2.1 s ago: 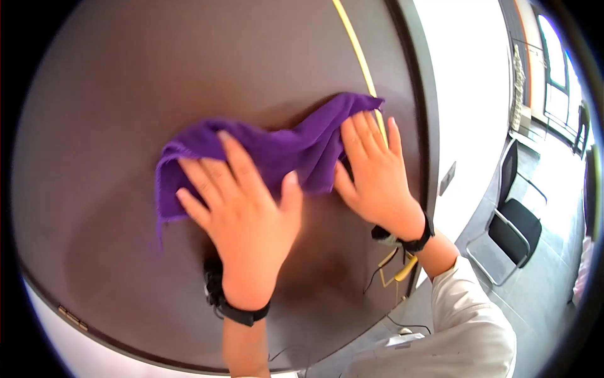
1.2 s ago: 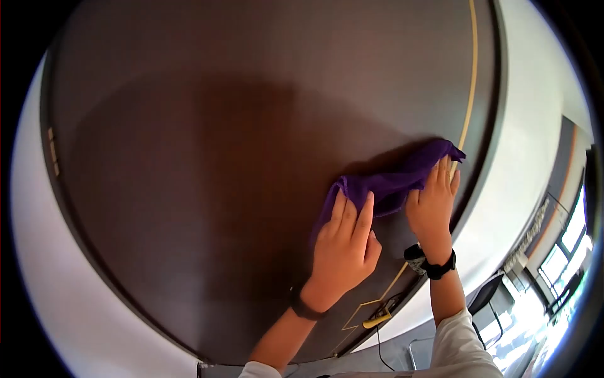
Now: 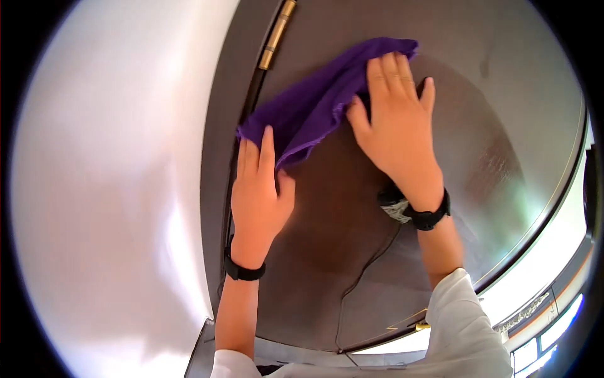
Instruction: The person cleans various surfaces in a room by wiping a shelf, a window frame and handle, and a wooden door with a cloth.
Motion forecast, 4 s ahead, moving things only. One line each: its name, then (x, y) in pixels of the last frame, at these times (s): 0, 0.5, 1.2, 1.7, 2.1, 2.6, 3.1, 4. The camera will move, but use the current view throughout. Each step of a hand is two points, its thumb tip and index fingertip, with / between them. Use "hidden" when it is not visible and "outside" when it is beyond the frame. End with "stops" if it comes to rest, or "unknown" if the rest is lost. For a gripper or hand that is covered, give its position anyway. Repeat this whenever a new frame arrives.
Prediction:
purple cloth: (316, 102) (268, 130) (301, 89) (281, 114) (283, 82) (286, 56) (319, 66) (476, 168)
left hand: (279, 173)/(269, 128) (271, 228)/(262, 195) (322, 178)/(319, 142) (325, 198)/(321, 163) (313, 150)/(304, 119) (323, 131)/(311, 95) (359, 146)/(341, 109) (484, 230)/(485, 197)
right hand: (362, 98)/(380, 62) (287, 116)/(293, 74) (313, 63)/(316, 29) (294, 99)/(291, 69) (300, 68)/(299, 39) (299, 44)/(297, 22) (328, 53)/(323, 30) (476, 146)/(480, 120)

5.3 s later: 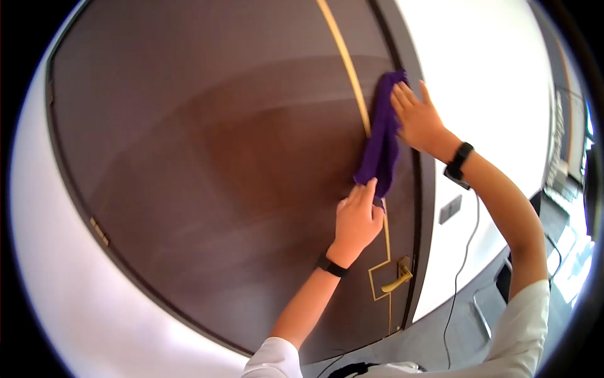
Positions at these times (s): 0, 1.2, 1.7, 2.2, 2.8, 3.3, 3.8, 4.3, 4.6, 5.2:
purple cloth: (382, 140) (125, 225) (132, 256) (168, 289) (165, 302) (186, 313) (171, 311) (156, 311) (165, 305) (159, 310)
left hand: (372, 205)/(373, 180) (146, 266)/(141, 255) (160, 295)/(162, 290) (178, 308)/(180, 306) (170, 314)/(169, 311) (183, 316)/(187, 314) (177, 330)/(184, 329) (164, 330)/(171, 335) (180, 330)/(185, 336) (179, 330)/(186, 335)
right hand: (397, 128)/(392, 93) (125, 206)/(110, 191) (128, 250)/(115, 236) (167, 288)/(155, 276) (169, 301)/(160, 288) (183, 296)/(180, 279) (163, 306)/(158, 290) (154, 312)/(146, 297) (160, 305)/(152, 289) (153, 308)/(146, 294)

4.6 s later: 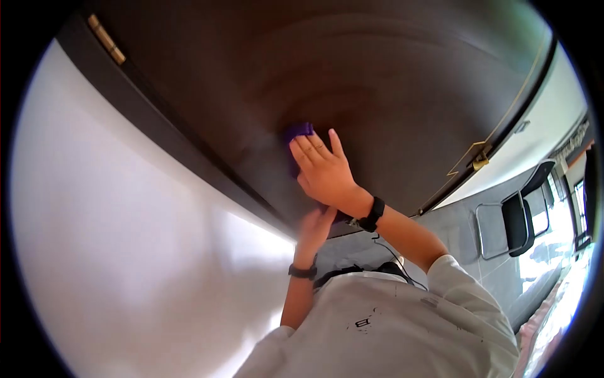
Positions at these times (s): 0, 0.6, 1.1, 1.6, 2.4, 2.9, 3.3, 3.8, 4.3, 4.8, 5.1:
purple cloth: (304, 170) (266, 189) (348, 173) (309, 168) (287, 166) (290, 149) (294, 159) (273, 129) (304, 133) (255, 117) (322, 73)
left hand: (329, 207)/(330, 217) (302, 212)/(305, 218) (334, 204)/(332, 213) (326, 203)/(329, 208) (297, 204)/(305, 205) (298, 200)/(310, 200) (306, 205)/(304, 220) (284, 189)/(295, 192) (294, 193)/(302, 200) (283, 173)/(299, 178) (324, 154)/(336, 165)
right hand: (302, 171)/(292, 143) (271, 186)/(255, 162) (353, 158)/(367, 129) (311, 169)/(306, 141) (301, 171)/(293, 142) (289, 135)/(280, 97) (303, 158)/(298, 123) (275, 115)/(261, 68) (312, 127)/(308, 89) (262, 112)/(242, 73) (337, 64)/(333, 19)

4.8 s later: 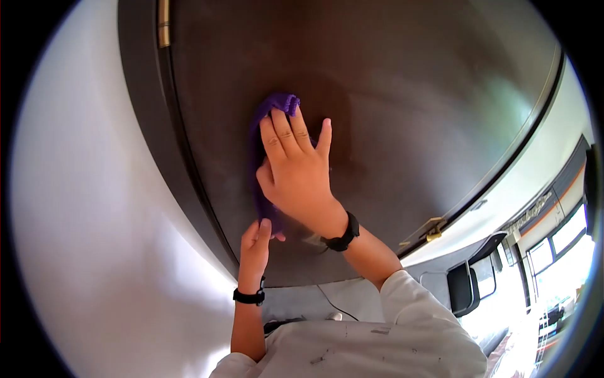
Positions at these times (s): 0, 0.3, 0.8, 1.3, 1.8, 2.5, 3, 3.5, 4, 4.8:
purple cloth: (261, 161) (334, 141) (324, 118) (255, 114) (373, 128) (467, 153) (479, 176) (431, 221) (375, 230) (391, 224)
left hand: (267, 220)/(279, 228) (311, 212)/(317, 223) (318, 199)/(330, 194) (273, 181)/(282, 179) (373, 184)/(373, 190) (451, 195)/(448, 204) (469, 204)/(466, 213) (431, 263)/(420, 267) (400, 280)/(391, 280) (377, 266)/(377, 273)
right hand: (273, 160)/(271, 118) (351, 138)/(363, 99) (316, 110)/(317, 63) (240, 117)/(231, 72) (387, 128)/(399, 94) (471, 153)/(485, 139) (481, 170)/(494, 165) (436, 205)/(444, 196) (371, 220)/(380, 193) (397, 204)/(414, 181)

